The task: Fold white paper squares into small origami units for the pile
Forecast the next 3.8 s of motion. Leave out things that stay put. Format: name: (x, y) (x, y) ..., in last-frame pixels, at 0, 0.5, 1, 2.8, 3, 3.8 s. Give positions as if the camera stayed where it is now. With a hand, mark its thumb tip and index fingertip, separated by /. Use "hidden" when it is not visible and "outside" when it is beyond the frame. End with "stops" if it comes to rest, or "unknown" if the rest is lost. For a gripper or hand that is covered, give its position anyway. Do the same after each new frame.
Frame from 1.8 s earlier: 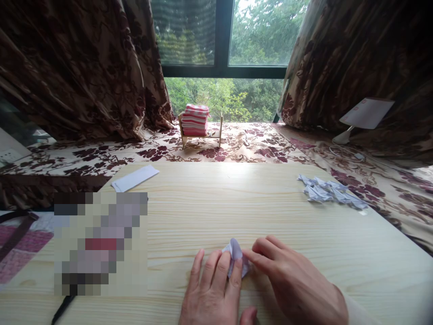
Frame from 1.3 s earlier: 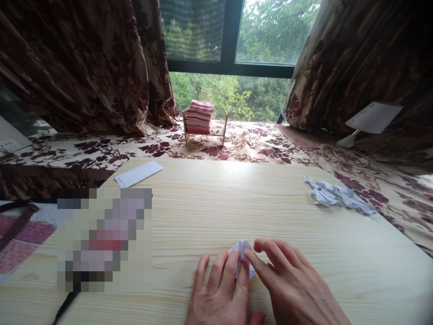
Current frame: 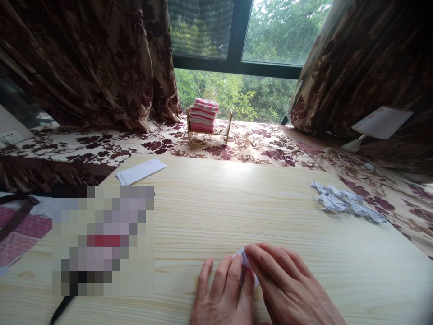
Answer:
left hand: (257, 299)/(250, 266) (247, 287)/(252, 266) (243, 281)/(250, 265) stops
right hand: (256, 285)/(243, 262) (255, 288)/(243, 264) (254, 274)/(244, 260) (255, 256)/(250, 244) (256, 256)/(246, 257) (258, 257)/(253, 266)

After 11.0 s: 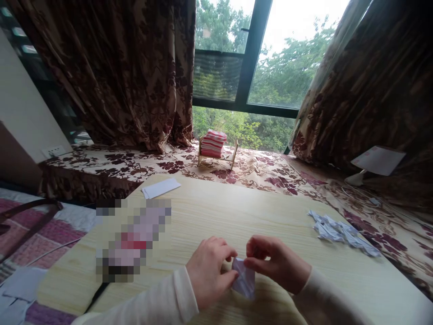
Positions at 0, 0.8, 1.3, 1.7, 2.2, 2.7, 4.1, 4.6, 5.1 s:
folded white paper square: (244, 277) (247, 227) (251, 231) (252, 234) (252, 234) (249, 226) (244, 239) (246, 221) (249, 220)
left hand: (236, 275)/(240, 265) (249, 229)/(248, 232) (245, 226)/(248, 234) (247, 226)/(250, 235) (247, 226)/(249, 236) (243, 221)/(246, 229) (244, 219)/(241, 232) (247, 222)/(249, 230) (251, 227)/(248, 240)
right hand: (243, 261)/(249, 263) (249, 226)/(247, 234) (251, 222)/(249, 231) (253, 220)/(252, 230) (253, 220)/(251, 229) (256, 214)/(250, 227) (246, 225)/(249, 237) (257, 214)/(256, 232) (250, 223)/(247, 235)

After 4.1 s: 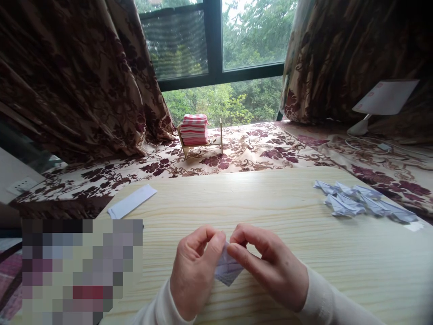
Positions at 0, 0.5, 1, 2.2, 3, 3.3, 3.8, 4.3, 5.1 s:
folded white paper square: (228, 265) (230, 235) (233, 231) (231, 251) (229, 279) (233, 268) (227, 264) (235, 253) (225, 268)
left hand: (226, 233)/(226, 252) (230, 237)/(237, 245) (236, 244)/(236, 264) (232, 239)/(238, 253) (219, 245)/(212, 271) (228, 239)/(230, 259) (223, 233)/(223, 257) (232, 252)/(228, 268) (223, 239)/(228, 260)
right hand: (229, 244)/(236, 259) (242, 224)/(247, 247) (235, 238)/(235, 254) (234, 237)/(250, 262) (231, 260)/(236, 277) (234, 248)/(249, 272) (234, 246)/(236, 264) (239, 235)/(238, 246) (235, 243)/(234, 258)

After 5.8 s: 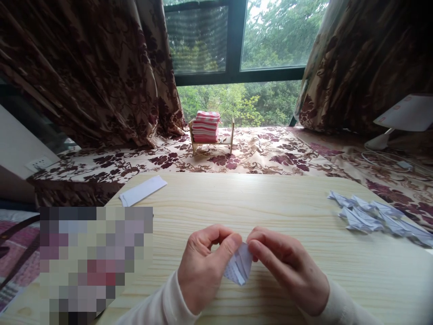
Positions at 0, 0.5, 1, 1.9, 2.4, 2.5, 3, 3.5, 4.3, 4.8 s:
folded white paper square: (238, 264) (251, 236) (253, 234) (242, 250) (238, 254) (237, 256) (240, 265) (235, 248) (239, 249) (239, 249)
left hand: (242, 236)/(245, 253) (241, 237)/(239, 261) (243, 241)/(241, 258) (246, 243)/(249, 255) (248, 259)/(249, 272) (248, 261)/(250, 270) (249, 265)/(247, 280) (243, 260)/(247, 265) (245, 264)/(242, 276) (245, 257)/(246, 271)
right hand: (250, 242)/(253, 264) (246, 243)/(241, 251) (249, 243)/(238, 248) (254, 247)/(253, 244) (252, 249)/(250, 249) (253, 251)/(248, 249) (252, 257)/(248, 260) (251, 250)/(251, 252) (252, 250)/(251, 251) (255, 250)/(251, 253)

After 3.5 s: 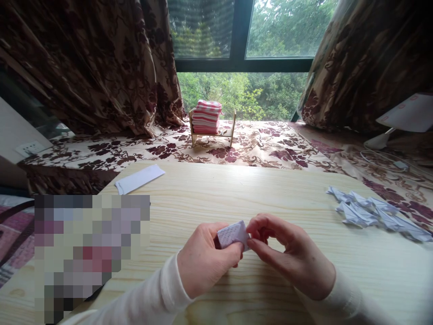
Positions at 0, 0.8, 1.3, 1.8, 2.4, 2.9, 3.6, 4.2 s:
left hand: (241, 249)/(244, 254) (243, 253)/(239, 265) (243, 246)/(243, 260) (247, 243)/(245, 258) (243, 234)/(241, 254) (240, 232)/(240, 256) (247, 232)/(248, 238) (236, 218)/(236, 225)
right hand: (250, 239)/(249, 242) (250, 240)/(249, 241) (254, 240)/(250, 243) (256, 242)/(243, 244) (256, 245)/(239, 248) (247, 234)/(247, 241) (254, 231)/(253, 245) (248, 239)/(243, 224)

